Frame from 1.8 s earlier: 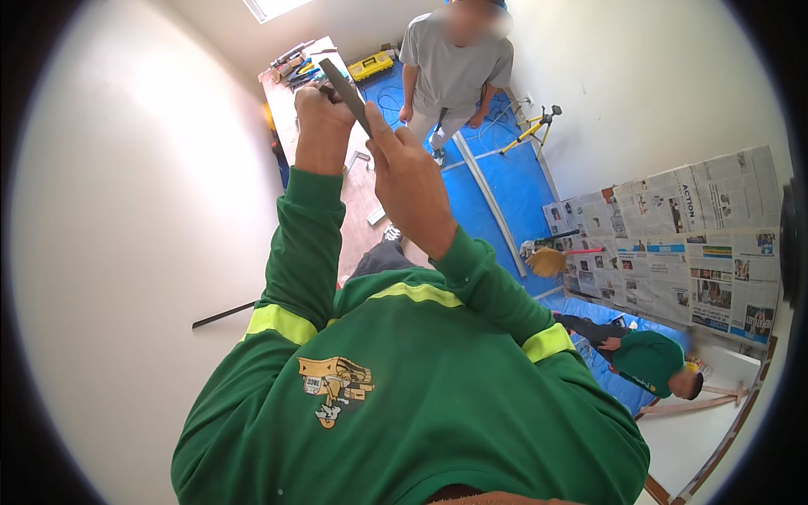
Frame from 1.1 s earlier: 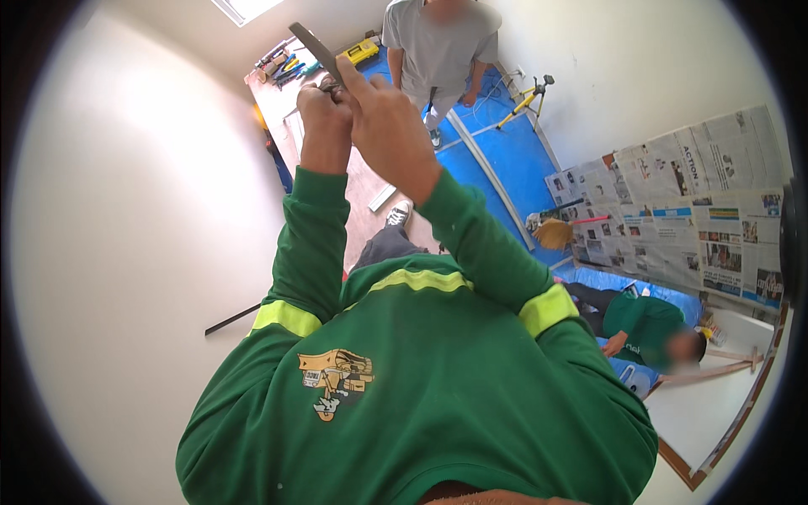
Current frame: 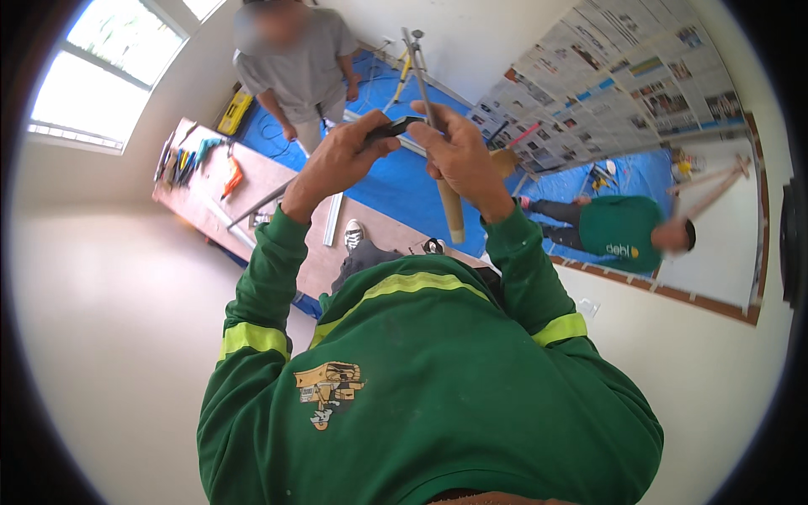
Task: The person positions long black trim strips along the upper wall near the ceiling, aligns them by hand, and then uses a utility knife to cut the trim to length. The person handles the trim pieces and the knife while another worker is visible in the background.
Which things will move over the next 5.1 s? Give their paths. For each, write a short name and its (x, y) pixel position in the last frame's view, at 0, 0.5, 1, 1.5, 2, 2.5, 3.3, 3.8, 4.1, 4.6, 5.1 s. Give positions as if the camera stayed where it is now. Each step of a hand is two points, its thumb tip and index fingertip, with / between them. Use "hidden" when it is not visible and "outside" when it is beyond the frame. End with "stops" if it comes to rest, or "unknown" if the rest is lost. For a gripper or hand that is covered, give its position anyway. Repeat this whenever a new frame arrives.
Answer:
flat metal file with wooden handle: (432, 133) (479, 129) (477, 138) (487, 90) (469, 112) (478, 76) (500, 112) (581, 127) (576, 126) (586, 133) (582, 133)
long black trim strip: (288, 187) (450, 81) (486, 70) (488, 75) (477, 71) (480, 78) (499, 84) (533, 70) (551, 79) (474, 160) (458, 166)
left hand: (395, 143)/(391, 129) (449, 86)/(447, 89) (472, 65)/(466, 93) (469, 65)/(473, 93) (462, 68)/(460, 98) (460, 69)/(460, 99) (488, 77)/(484, 99) (534, 76)/(515, 79) (553, 83)/(531, 90) (574, 95)/(550, 105) (562, 92)/(540, 101)
right hand: (418, 135)/(412, 124) (472, 182)/(482, 142) (471, 182)/(488, 142) (472, 155)/(497, 113) (467, 160)/(479, 119) (481, 159)/(493, 111) (508, 179)/(517, 133) (586, 175)/(582, 138) (586, 173)/(582, 139) (597, 185)/(592, 150) (586, 167)/(581, 133)

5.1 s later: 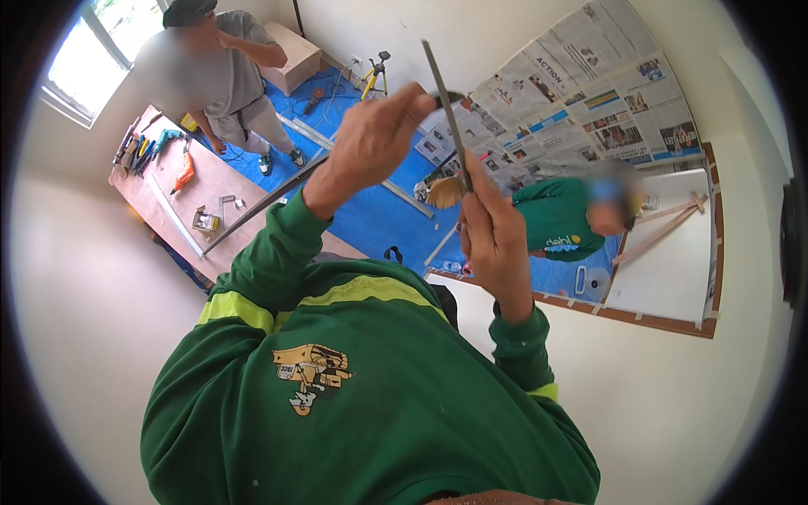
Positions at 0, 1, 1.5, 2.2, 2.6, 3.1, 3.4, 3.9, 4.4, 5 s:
flat metal file with wooden handle: (458, 145) (530, 112) (539, 161) (484, 196) (491, 126) (456, 134) (449, 147) (441, 149) (407, 158) (421, 169)
long black trim strip: (297, 181) (415, 107) (315, 177) (350, 187) (348, 187) (346, 161) (431, 127) (422, 122) (393, 114) (394, 126)
left hand: (427, 96)/(412, 110) (429, 113)/(411, 116) (448, 134)/(407, 141) (451, 159)/(452, 150) (447, 147)/(450, 137) (439, 126)/(441, 120) (433, 133)/(440, 121) (417, 130)/(428, 114) (392, 122)/(404, 109) (399, 129)/(407, 126)
right hand: (459, 187)/(458, 146) (518, 151)/(522, 107) (563, 203)/(553, 168) (493, 255)/(499, 201) (482, 176)/(499, 136) (453, 191)/(469, 155) (439, 200)/(464, 158) (424, 202)/(452, 163) (396, 211)/(420, 172) (410, 227)/(433, 189)

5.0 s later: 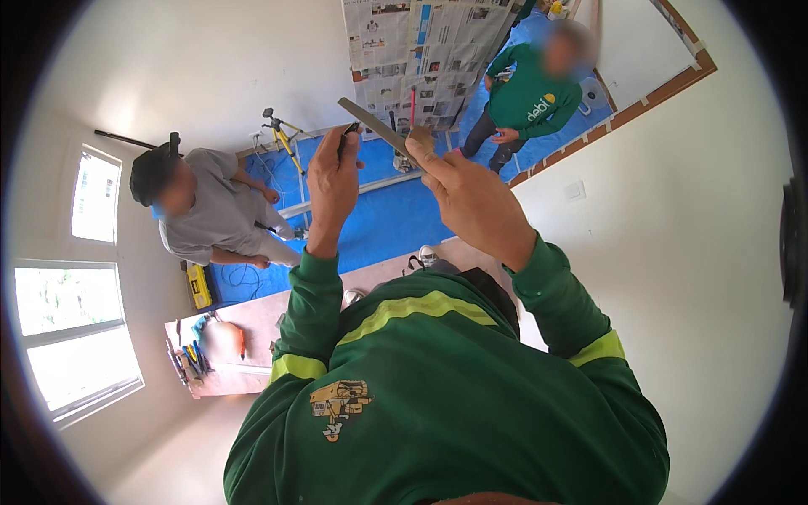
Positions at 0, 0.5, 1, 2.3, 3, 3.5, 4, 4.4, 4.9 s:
flat metal file with wooden handle: (395, 140) (381, 115) (375, 121) (386, 117) (429, 99) (472, 126) (449, 159) (483, 131) (484, 134)
long black trim strip: (346, 136) (361, 137) (362, 137) (354, 142) (359, 152) (322, 287) (346, 288) (352, 287) (345, 290)
left hand: (351, 134)/(354, 127) (368, 139)/(371, 136) (368, 137)/(369, 134) (361, 139)/(363, 141) (372, 150)/(372, 150) (386, 187)/(382, 180) (414, 226)/(416, 197) (414, 222)/(416, 202) (410, 212)/(411, 196)
right hand: (430, 183)/(417, 144) (410, 152)/(396, 119) (409, 151)/(393, 120) (415, 148)/(397, 117) (450, 124)/(442, 98) (490, 131)/(486, 112) (461, 160)/(460, 143) (498, 126)/(493, 112) (500, 131)/(499, 116)

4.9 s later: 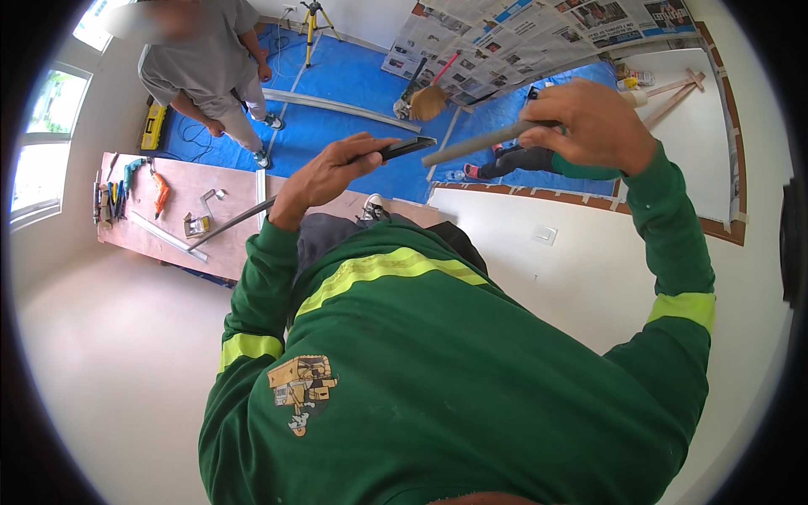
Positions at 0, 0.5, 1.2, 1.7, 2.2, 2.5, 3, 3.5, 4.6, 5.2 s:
flat metal file with wooden handle: (513, 131) (547, 119) (508, 189) (503, 153) (489, 139) (465, 166) (483, 81) (432, 70) (528, 57) (482, 156)
long black trim strip: (271, 203) (279, 175) (378, 108) (289, 105) (129, 231) (117, 233) (318, 85) (226, 198) (237, 194) (173, 143)
left hand: (384, 160)/(395, 144) (391, 123)/(383, 120) (391, 111)/(383, 118) (288, 106)/(296, 98) unknown
right hand: (531, 140)/(539, 126) (549, 129)/(548, 138) (517, 179)/(505, 179) (504, 149)/(498, 150) (486, 137)/(482, 142) (459, 155)/(457, 168) (489, 93)/(495, 111) (430, 81)/(457, 64) (518, 60)/(545, 59) (493, 146)/(485, 148)

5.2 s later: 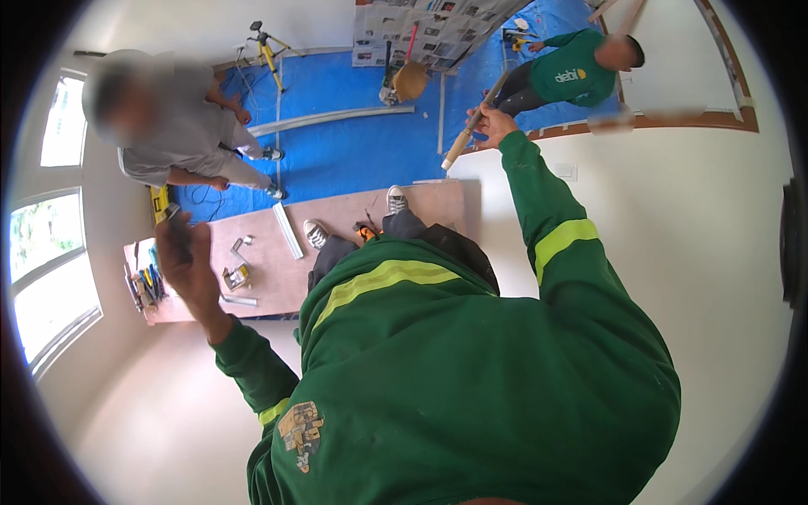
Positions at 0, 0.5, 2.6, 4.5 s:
flat metal file with wooden handle: (476, 117) (480, 143) (466, 184) (443, 305)
long black trim strip: (178, 232) (169, 337) (181, 424) (127, 305)
left hand: (195, 224)/(181, 213) (115, 374)/(124, 354) unknown
right hand: (482, 104)/(476, 108) (478, 135)/(476, 143) (453, 177)/(457, 184) (438, 313)/(437, 318)

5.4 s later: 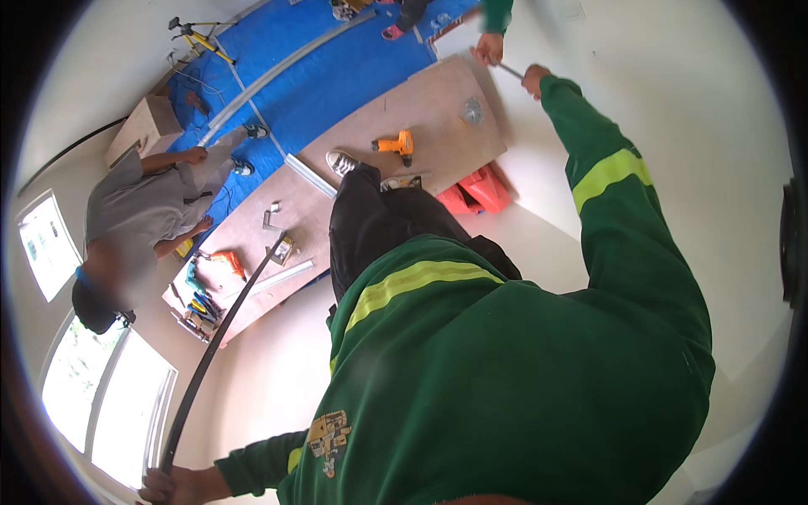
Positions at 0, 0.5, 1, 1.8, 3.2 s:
long black trim strip: (206, 364) (211, 346) (258, 384) (279, 405) (294, 417)
left hand: outside/(133, 492) outside/(142, 493) outside outside outside
right hand: (523, 79)/(527, 84) (498, 103)/(513, 92) (496, 122)/(501, 120) (590, 91)/(590, 91) (583, 78)/(583, 79)

